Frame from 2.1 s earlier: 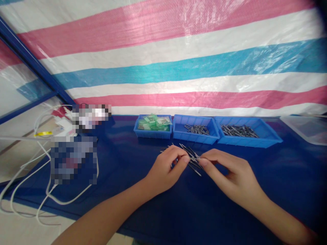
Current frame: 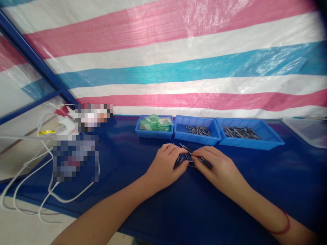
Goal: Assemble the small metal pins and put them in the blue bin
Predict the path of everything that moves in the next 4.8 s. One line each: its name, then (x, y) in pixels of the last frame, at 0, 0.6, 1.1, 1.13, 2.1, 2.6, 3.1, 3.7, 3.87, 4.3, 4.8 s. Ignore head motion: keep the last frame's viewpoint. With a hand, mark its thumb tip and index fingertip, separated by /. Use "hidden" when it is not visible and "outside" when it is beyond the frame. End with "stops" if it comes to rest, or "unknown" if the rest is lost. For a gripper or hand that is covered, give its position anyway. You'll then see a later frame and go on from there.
left hand: (187, 163)/(189, 155) (185, 154)/(185, 154) (186, 155)/(186, 154) (186, 155)/(186, 154) (189, 157)/(190, 159) (190, 167)/(189, 152) (189, 168)/(191, 155) (190, 166)/(192, 157) (188, 162)/(191, 158) (188, 160)/(189, 159) (184, 152)/(187, 153)
right hand: (195, 158)/(191, 159) (193, 160)/(192, 160) (190, 163)/(185, 168) (190, 163)/(185, 169) (198, 159)/(198, 163) (233, 129)/(238, 125) (194, 164)/(191, 162) (194, 160)/(190, 162) (195, 161)/(189, 160) (196, 158)/(193, 155) (194, 157)/(193, 157)

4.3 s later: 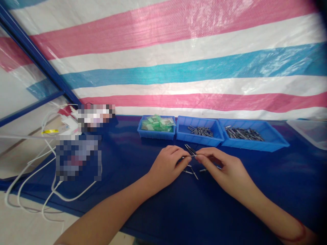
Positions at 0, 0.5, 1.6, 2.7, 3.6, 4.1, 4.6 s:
left hand: (191, 160)/(192, 159) (188, 153)/(190, 153) (190, 154)/(192, 153) (163, 141)/(161, 146) (194, 166)/(192, 164) (199, 169)/(198, 169) (195, 162)/(190, 160)
right hand: (199, 159)/(195, 156) (197, 157)/(196, 158) (196, 159)/(194, 160) (266, 125)/(265, 121) (197, 164)/(195, 161) (200, 163)/(198, 164) (197, 165)/(194, 170)

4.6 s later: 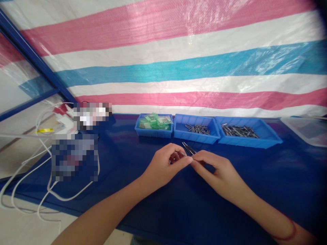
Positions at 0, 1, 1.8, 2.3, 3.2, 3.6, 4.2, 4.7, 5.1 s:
small metal pin: hidden hidden (191, 154) (193, 159) (218, 128) hidden hidden hidden hidden
left hand: (192, 159)/(186, 157) (184, 164)/(184, 163) (187, 155)/(188, 155) (193, 163)/(195, 161) (190, 162)/(189, 150) (184, 162)/(184, 160) (183, 160)/(182, 160) (188, 155)/(189, 156) (190, 161)/(189, 162)
right hand: (193, 162)/(190, 167) (212, 144)/(211, 146) (196, 159)/(194, 159) (196, 160)/(194, 158) (229, 136)/(224, 135) (241, 130)/(243, 126) (204, 150)/(202, 147) (190, 164)/(187, 163) (196, 157)/(194, 158)

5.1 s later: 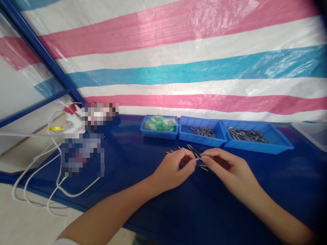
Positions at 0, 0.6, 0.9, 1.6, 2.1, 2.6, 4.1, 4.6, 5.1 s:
left hand: (196, 163)/(196, 164) (203, 167)/(200, 165) (199, 162)/(195, 159) (190, 165)/(190, 164) (191, 164)/(188, 162) (192, 156)/(193, 159) (189, 161)/(190, 155) (186, 159)/(186, 159) (197, 159)/(197, 159)
right hand: (202, 159)/(200, 160) (203, 162)/(201, 161) (202, 161)/(198, 162) (250, 133)/(253, 128) (212, 153)/(208, 147) (201, 160)/(197, 161) unknown

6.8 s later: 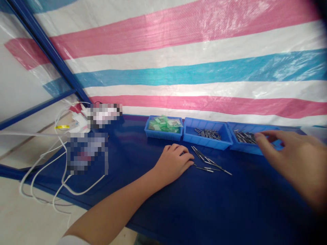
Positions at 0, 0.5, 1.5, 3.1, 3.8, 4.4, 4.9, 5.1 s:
left hand: (193, 163)/(193, 161) (191, 162)/(192, 162) (209, 170)/(207, 163) (194, 168)/(194, 161) (201, 163)/(200, 161) (208, 169)/(206, 166) (208, 168)/(207, 165) (207, 167)/(205, 163)
right hand: (256, 137)/(258, 136) (215, 156)/(213, 154) (209, 163)/(205, 163) (265, 137)/(265, 139) (205, 165)/(201, 158) (208, 163)/(206, 163) stops

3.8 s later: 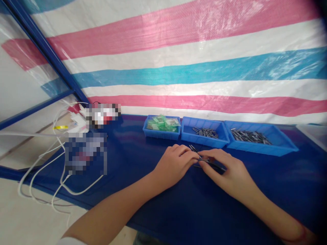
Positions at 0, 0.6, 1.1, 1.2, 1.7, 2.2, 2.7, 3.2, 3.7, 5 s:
small metal pin: (201, 159) (202, 160) (202, 160) (202, 159) (231, 132) hidden hidden hidden hidden hidden
bunch of short metal pins: (171, 153) (171, 153) (171, 153) (171, 153) (177, 156) (181, 158) (176, 156) (182, 156) (190, 157) (185, 158)
bunch of long metal pins: (196, 150) (196, 150) (196, 150) (196, 150) (196, 150) (196, 150) (205, 157) (199, 155) (199, 156) (198, 162)
left hand: (197, 161)/(198, 160) (204, 167)/(203, 165) (205, 166)/(203, 164) (203, 165)/(201, 161) (196, 166)/(196, 152) (182, 165)/(181, 157) (174, 164)/(172, 149) (181, 156)/(182, 154) (187, 155)/(191, 151) (196, 156)/(197, 155)
right hand: (202, 163)/(198, 156) (204, 161)/(202, 161) (206, 162)/(202, 161) (206, 161)/(202, 160) (238, 142)/(237, 141) unknown

